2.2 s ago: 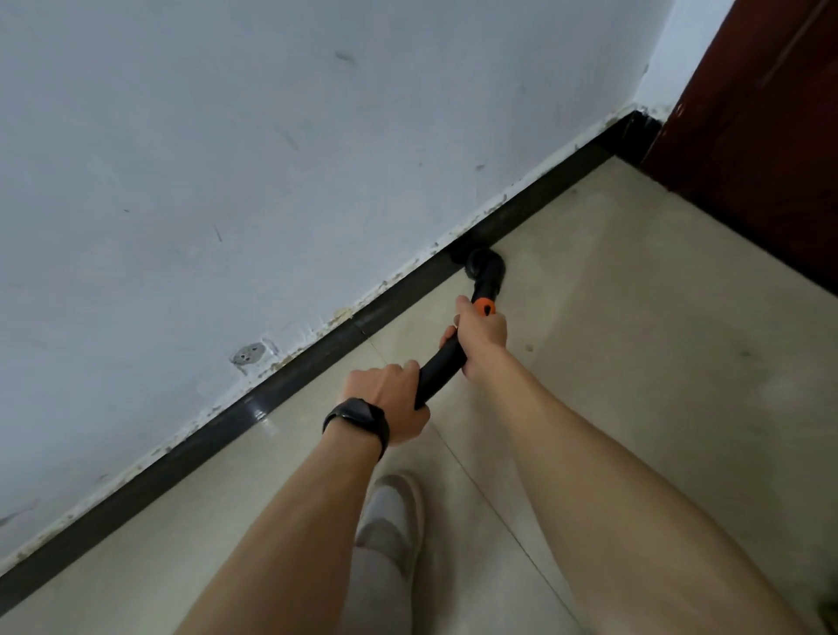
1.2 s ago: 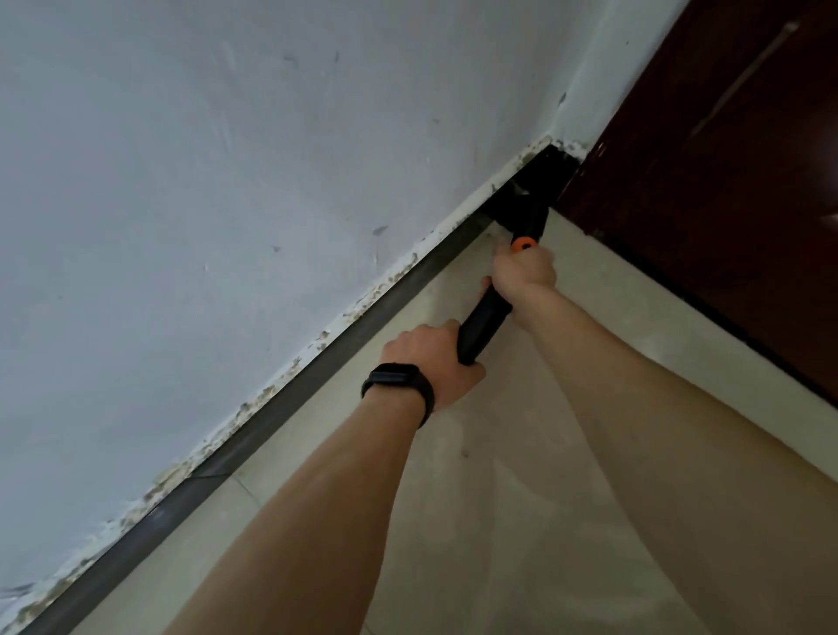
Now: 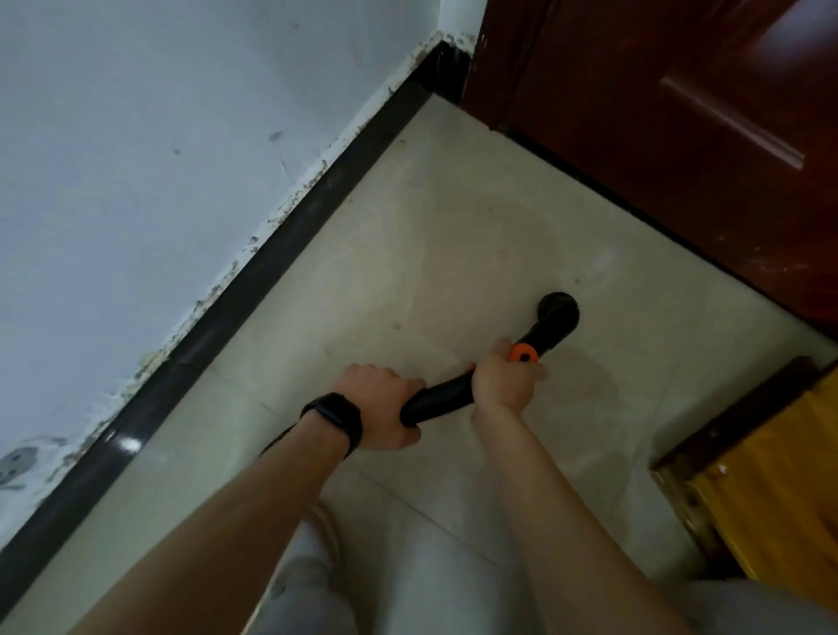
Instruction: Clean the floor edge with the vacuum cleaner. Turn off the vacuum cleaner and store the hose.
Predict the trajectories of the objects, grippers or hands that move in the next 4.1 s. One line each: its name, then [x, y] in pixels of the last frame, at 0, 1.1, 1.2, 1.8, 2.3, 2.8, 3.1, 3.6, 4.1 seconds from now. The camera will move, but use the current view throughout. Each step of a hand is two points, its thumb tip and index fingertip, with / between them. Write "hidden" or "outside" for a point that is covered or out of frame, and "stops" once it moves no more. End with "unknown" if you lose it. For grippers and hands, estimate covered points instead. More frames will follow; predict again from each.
black vacuum hose with brush nozzle: [445, 397] [252, 510] [242, 510] outside outside [161, 548] [197, 483] hidden hidden
left hand: [420, 424]/[414, 404] [231, 557]/[217, 527] [227, 553]/[212, 524] outside outside [142, 618]/[121, 595] [161, 564]/[142, 541] unknown
right hand: [509, 342]/[518, 362] [296, 416]/[324, 425] [278, 412]/[308, 417] [115, 542]/[157, 530] [79, 585]/[129, 567] [164, 450]/[205, 441] [193, 381]/[229, 389] unknown

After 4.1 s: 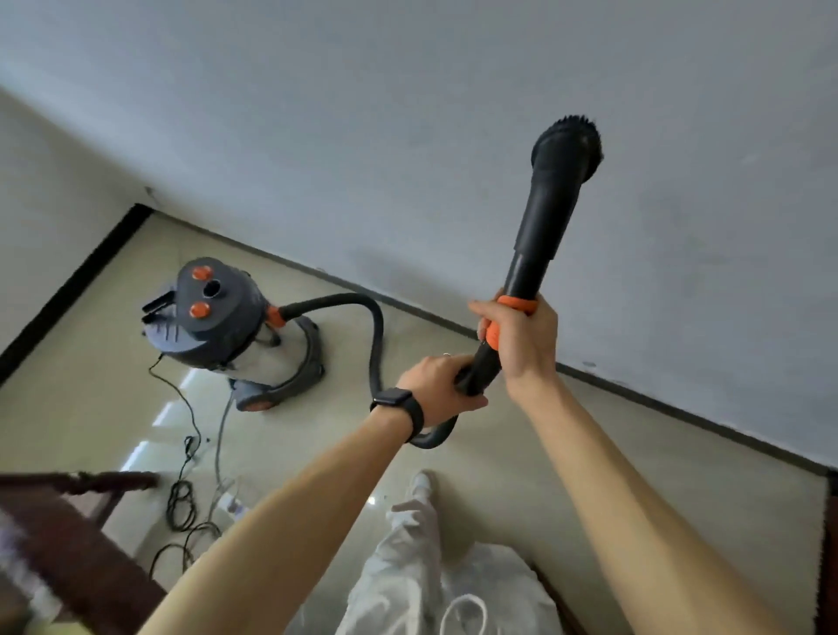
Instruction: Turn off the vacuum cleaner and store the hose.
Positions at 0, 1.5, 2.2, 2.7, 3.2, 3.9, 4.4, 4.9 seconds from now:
black vacuum hose with brush nozzle: [482, 371] [215, 220] [250, 266] [261, 286] [264, 278] [255, 276] [258, 278] [213, 226]
grey canister vacuum cleaner: [229, 327] [86, 268] [146, 287] [159, 291] [156, 289] [156, 291] [142, 313] [119, 278]
left hand: [487, 398]/[475, 383] [86, 271]/[97, 273] [176, 280]/[178, 273] [194, 276]/[191, 275] [193, 292]/[184, 288] [193, 309]/[186, 315] [166, 345]/[159, 343] [154, 277]/[141, 247]
right hand: [471, 308]/[492, 308] [146, 211]/[143, 203] [200, 264]/[217, 260] [211, 275]/[227, 273] [209, 273]/[225, 269] [206, 274]/[221, 269] [210, 294]/[218, 286] [171, 260]/[168, 257]

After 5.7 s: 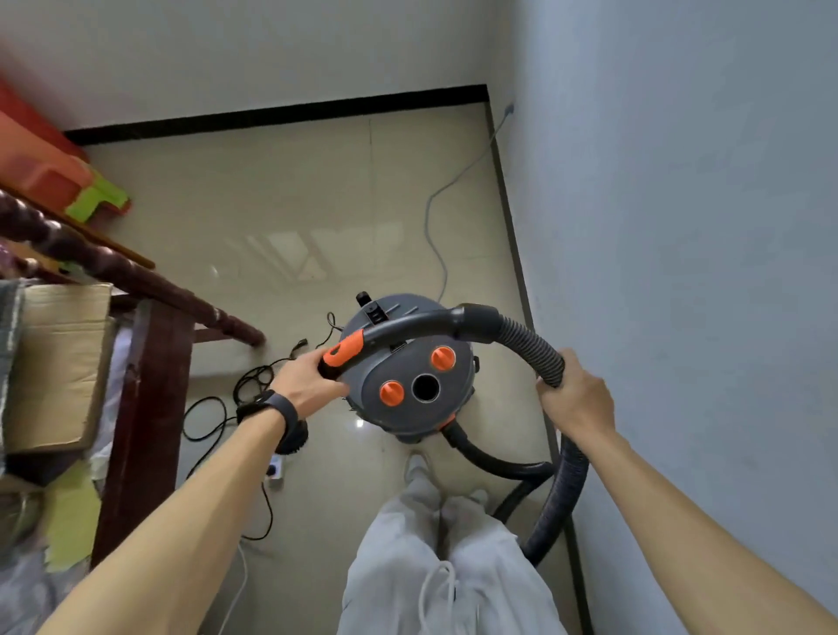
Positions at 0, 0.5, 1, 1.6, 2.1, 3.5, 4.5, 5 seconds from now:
black vacuum hose with brush nozzle: [524, 343] [394, 298] [452, 307] [414, 329] [400, 275] [420, 296] [411, 286] [398, 277]
grey canister vacuum cleaner: [410, 369] [410, 369] [410, 369] [410, 369] [410, 369] [410, 369] [390, 349] [372, 339]
left hand: [351, 390]/[345, 372] [362, 331]/[347, 320] [334, 395]/[329, 374] [348, 338]/[353, 323] [347, 272]/[325, 261] [373, 311]/[365, 292] [373, 277]/[367, 271] [379, 317]/[368, 301]
right hand: [541, 380]/[550, 371] [431, 306]/[423, 281] [547, 315]/[551, 308] [434, 378]/[447, 363] [364, 331]/[380, 312] [466, 301]/[465, 286] [426, 297]/[441, 302] [451, 309]/[461, 335]

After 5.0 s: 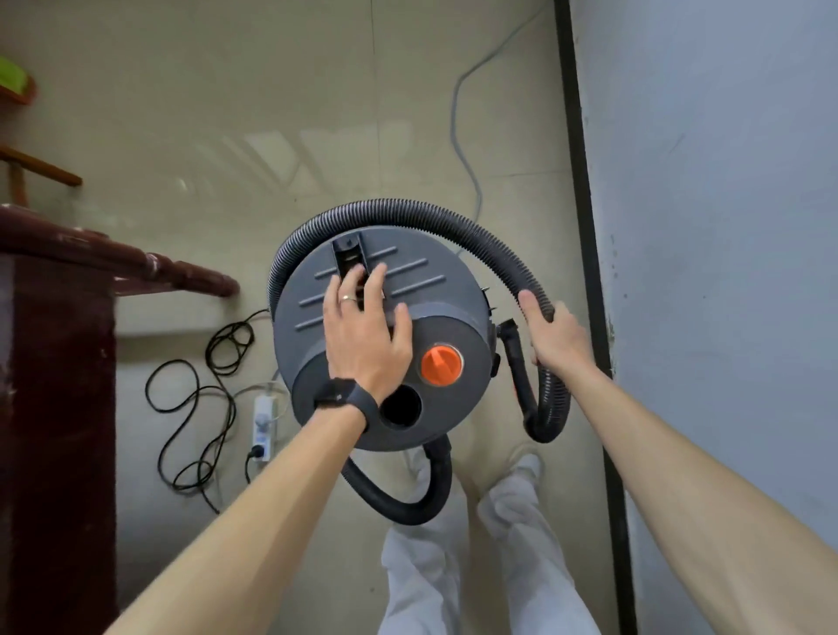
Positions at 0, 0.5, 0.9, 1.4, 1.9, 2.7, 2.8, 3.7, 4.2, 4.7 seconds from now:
black vacuum hose with brush nozzle: [426, 216] [573, 407] [451, 394] [388, 299] [358, 261] outside stops
black power cord: [216, 373] [216, 373] [216, 373] [216, 373] [216, 373] [216, 373] [216, 373] [200, 410] [115, 484] outside
left hand: [399, 306]/[379, 273] [589, 511]/[554, 488] [494, 497]/[480, 466] [317, 413]/[280, 404] [381, 371]/[343, 332] [261, 496]/[244, 464] [225, 521]/[208, 492] [251, 460]/[259, 452] [144, 515]/[137, 517] outside
right hand: [525, 286]/[534, 326] [533, 281]/[536, 320] [520, 294]/[524, 326] [496, 305]/[523, 304] [501, 287]/[516, 279] [285, 504]/[284, 476] [256, 520]/[265, 495] [277, 444]/[259, 427] [188, 559]/[209, 567] outside

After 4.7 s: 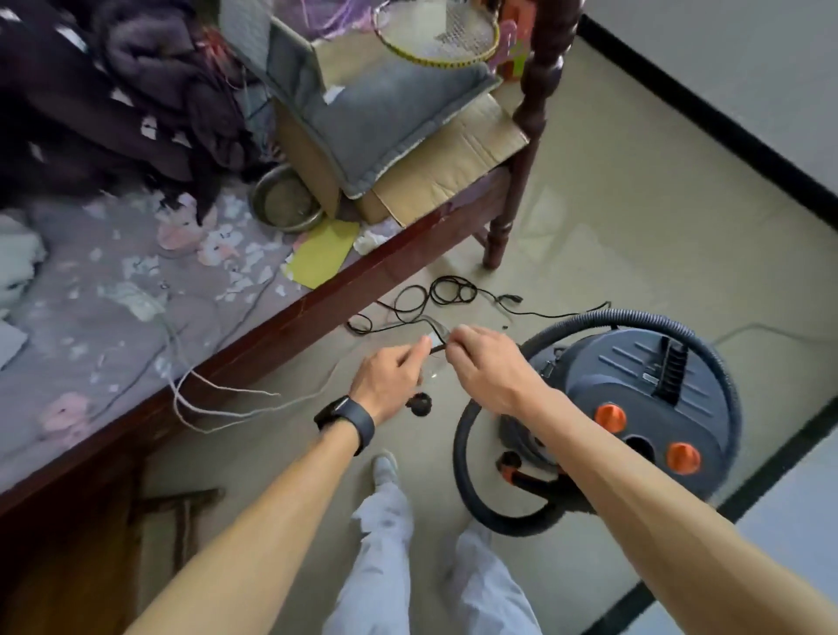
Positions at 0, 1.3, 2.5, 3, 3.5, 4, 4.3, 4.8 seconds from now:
black power cord: [426, 308] [248, 334] [166, 262] [281, 429] [178, 317] [298, 383] [234, 293] [191, 316]
left hand: [429, 333]/[422, 381] [32, 271]/outside outside [238, 360]/[187, 432] [38, 258]/[72, 305] [205, 316]/[156, 386] [26, 220]/[11, 280] [123, 225]/[145, 252]
right hand: [450, 343]/[455, 358] [346, 320]/[408, 363] [428, 350]/[440, 365] [327, 382]/[340, 381] [392, 396]/[406, 424] [423, 323]/[408, 327] [385, 342]/[396, 347] [315, 425]/[339, 452]

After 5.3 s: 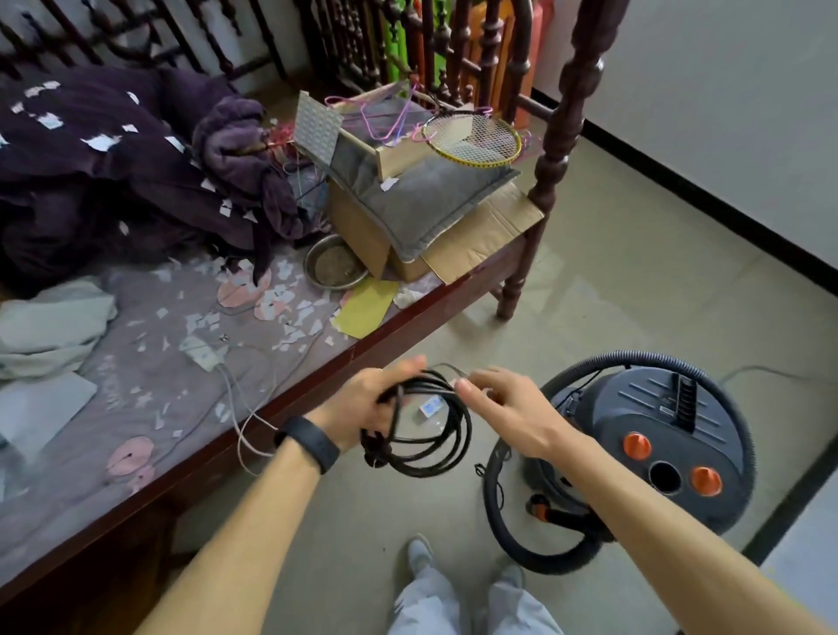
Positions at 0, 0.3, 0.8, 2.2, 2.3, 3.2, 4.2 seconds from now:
black power cord: [422, 423] [311, 313] [391, 345] [444, 412] [418, 386] [381, 346] [547, 388]
left hand: [425, 354]/[424, 410] [215, 262]/[252, 315] [427, 338]/[426, 365] [446, 372]/[424, 411] [446, 366]/[439, 402] [338, 284]/[324, 328] [531, 346]/[516, 392]
right hand: [450, 382]/[464, 413] [511, 431]/[516, 448] [406, 424]/[436, 458] [466, 343]/[511, 366] [449, 365]/[482, 387] [449, 382]/[461, 407] [576, 369]/[566, 362]

